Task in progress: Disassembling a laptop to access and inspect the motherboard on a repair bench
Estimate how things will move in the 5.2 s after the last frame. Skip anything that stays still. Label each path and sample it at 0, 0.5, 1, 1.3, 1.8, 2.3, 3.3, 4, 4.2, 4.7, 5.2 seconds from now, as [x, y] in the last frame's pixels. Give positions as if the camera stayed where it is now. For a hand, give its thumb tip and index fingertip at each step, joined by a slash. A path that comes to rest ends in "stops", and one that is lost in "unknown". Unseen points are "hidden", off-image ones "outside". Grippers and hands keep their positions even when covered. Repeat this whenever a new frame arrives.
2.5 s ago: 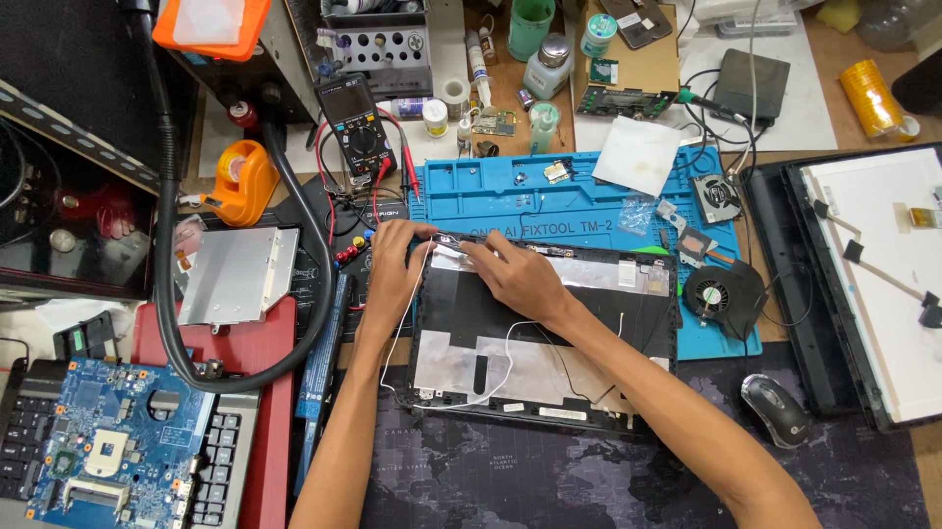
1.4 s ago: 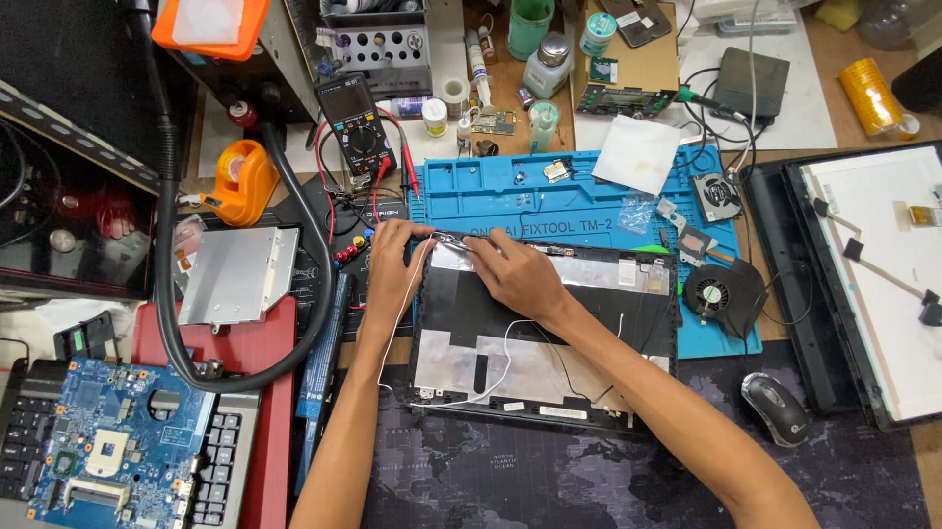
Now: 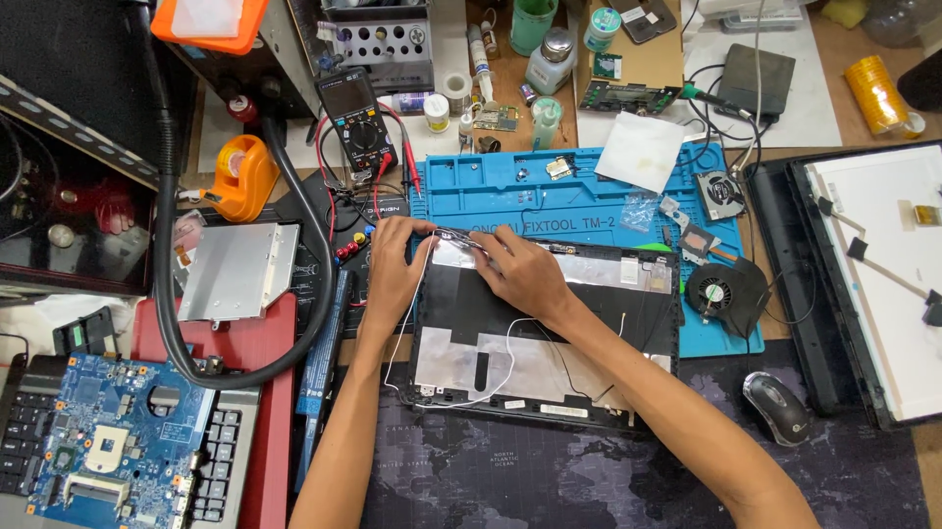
metal tweezers: [471, 241] [469, 239] [473, 248] [471, 242] [530, 250] [537, 303] [728, 234] [612, 275] [644, 274] [687, 317] [695, 344]
thin white antenna wire: [495, 389] [495, 390] [494, 388] [495, 387] [496, 386] [502, 378] [542, 358] [544, 373] stops
left hand: [434, 237]/[436, 231] [442, 239]/[441, 230] [435, 240]/[443, 233] [437, 240]/[446, 230] [440, 242]/[446, 232] [441, 241]/[448, 233] [445, 248]/[453, 237] [442, 252]/[451, 241] [443, 251]/[450, 238] [444, 276]/[445, 253] [442, 305]/[439, 281]
right hand: [476, 251]/[474, 241] [476, 250]/[474, 243] [478, 254]/[476, 248] [477, 252]/[477, 241] [521, 255]/[516, 246] [538, 333]/[545, 312] [700, 229]/[700, 237] [608, 285]/[608, 277] [635, 282]/[627, 273] [675, 313]/[672, 303] [680, 345]/[688, 335]

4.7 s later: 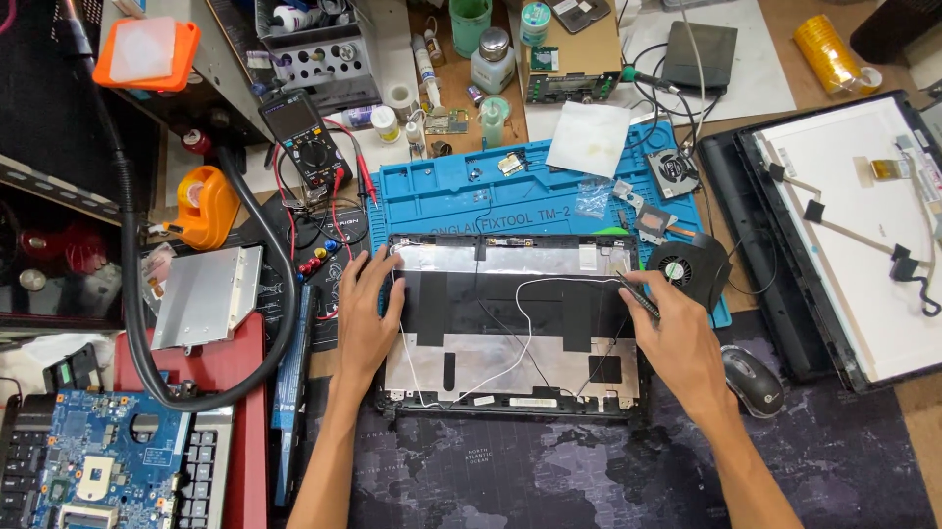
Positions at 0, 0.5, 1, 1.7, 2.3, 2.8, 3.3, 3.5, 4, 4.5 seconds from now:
black laptop lid with foil lining: [511, 325] [513, 325] [511, 323] [506, 326] [614, 333] [705, 342] [792, 305] [841, 302] [914, 244] [906, 234]
metal tweezers: [639, 297] [653, 324] [663, 333] [661, 344] [806, 378] [882, 424] [917, 443] outside outside outside
thin white antenna wire: [512, 364] [513, 364] [513, 364] [507, 368] [621, 380] [710, 386] [809, 335] [859, 330] [896, 250] [892, 235]
left hand: [401, 281]/[401, 259] [399, 309]/[396, 287] [390, 304]/[390, 283] [383, 282]/[385, 253] [464, 277]/[474, 275] [557, 310]/[556, 319] [617, 247]/[625, 245] [668, 222]/[670, 221] [757, 134]/[743, 123] [753, 141]/[733, 131]
right hand: [626, 295]/[624, 284] [637, 326]/[647, 315] [640, 334]/[651, 304] [648, 352]/[647, 323] [781, 377]/[773, 349] [860, 410]/[857, 391] [903, 421]/[911, 417] outside outside outside

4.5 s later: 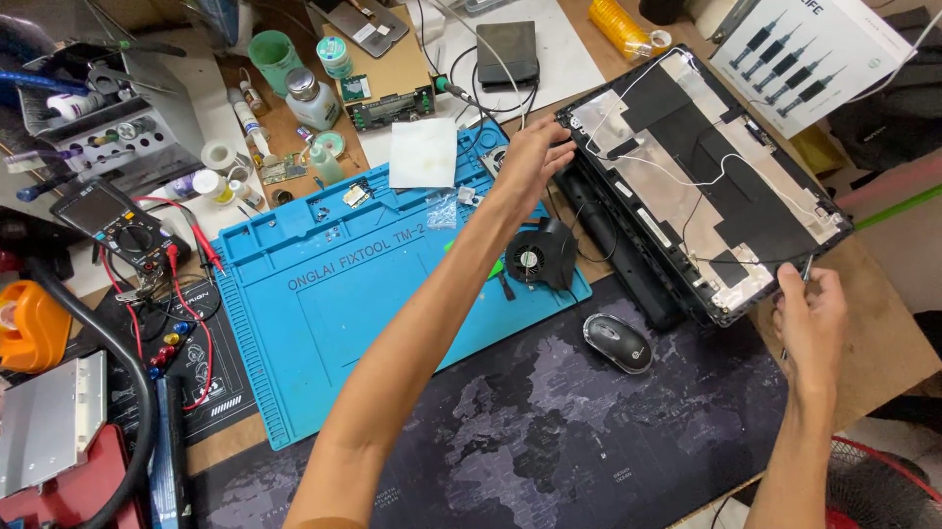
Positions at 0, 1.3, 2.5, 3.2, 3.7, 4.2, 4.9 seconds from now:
black laptop lid with foil lining: [704, 179] [683, 183] stops
metal tweezers: [801, 294] [397, 352] outside outside outside [97, 498] [279, 317]
blue laptop motherboard: outside outside outside outside outside outside [144, 425]
thin white antenna wire: [692, 184] [589, 207] stops
left hand: [560, 126]/[552, 117] [302, 332]/[316, 286] outside outside outside outside [50, 397]/[44, 384]
right hand: [789, 266]/[794, 281] [387, 333]/[369, 333] outside outside outside [81, 495]/outside [262, 310]/[286, 343]

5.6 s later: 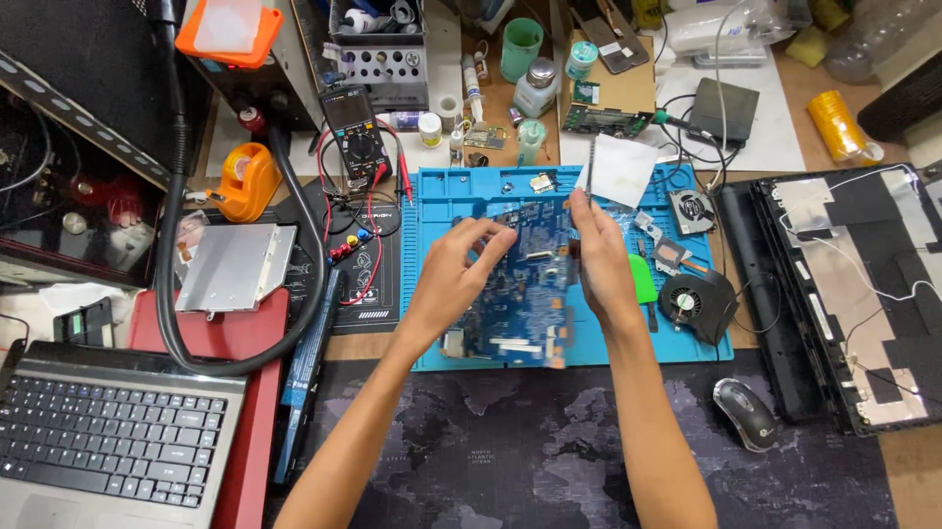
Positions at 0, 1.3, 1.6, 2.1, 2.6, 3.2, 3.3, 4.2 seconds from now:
metal tweezers: [589, 176] [597, 184] [583, 204] [597, 197] [626, 203] [616, 203] [616, 202] [638, 209]
blue laptop motherboard: [512, 285] [499, 299] stops
left hand: [513, 233]/[515, 236] [429, 231]/[439, 222] [432, 233]/[444, 221] [434, 234]/[446, 224] [432, 232]/[444, 222] [436, 197]/[446, 193] [444, 174]/[450, 168] [464, 138]/[472, 133]
right hand: [574, 192]/[571, 227] [589, 198]/[585, 229] [577, 203]/[574, 206] [603, 208]/[593, 196] [606, 205]/[611, 200] [599, 207]/[599, 202] [600, 207]/[598, 201] [636, 212]/[623, 201]

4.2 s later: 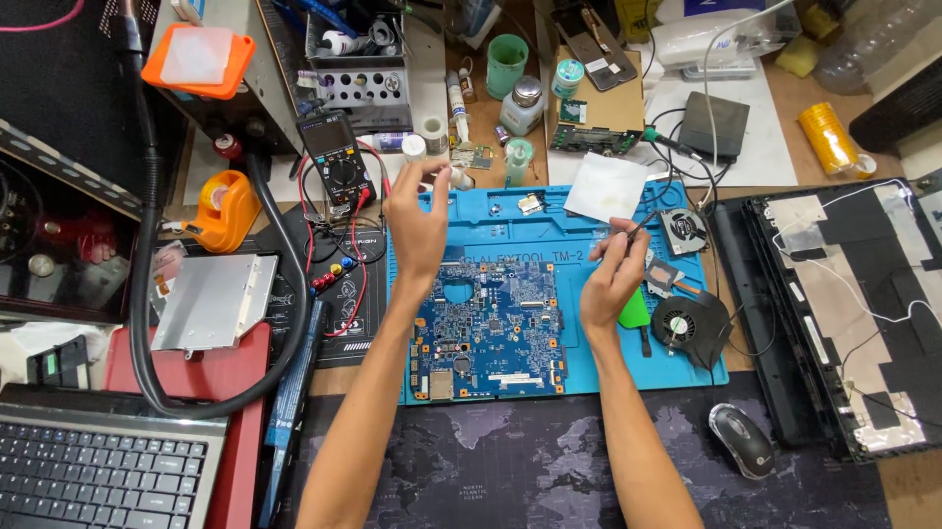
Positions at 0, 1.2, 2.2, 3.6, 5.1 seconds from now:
metal tweezers: [626, 235] [563, 265] [558, 284] [550, 293] [537, 301]
small needle-tip flux bottle: [455, 178] [548, 231] [548, 243] [540, 256] [524, 267]
left hand: [443, 168]/[452, 162] [455, 206]/[461, 196] [428, 242]/[431, 243] stops
right hand: [623, 238]/[610, 226] [548, 242]/[560, 226] [549, 256]/[549, 237] [535, 264]/[544, 249] [521, 276]/[524, 258]

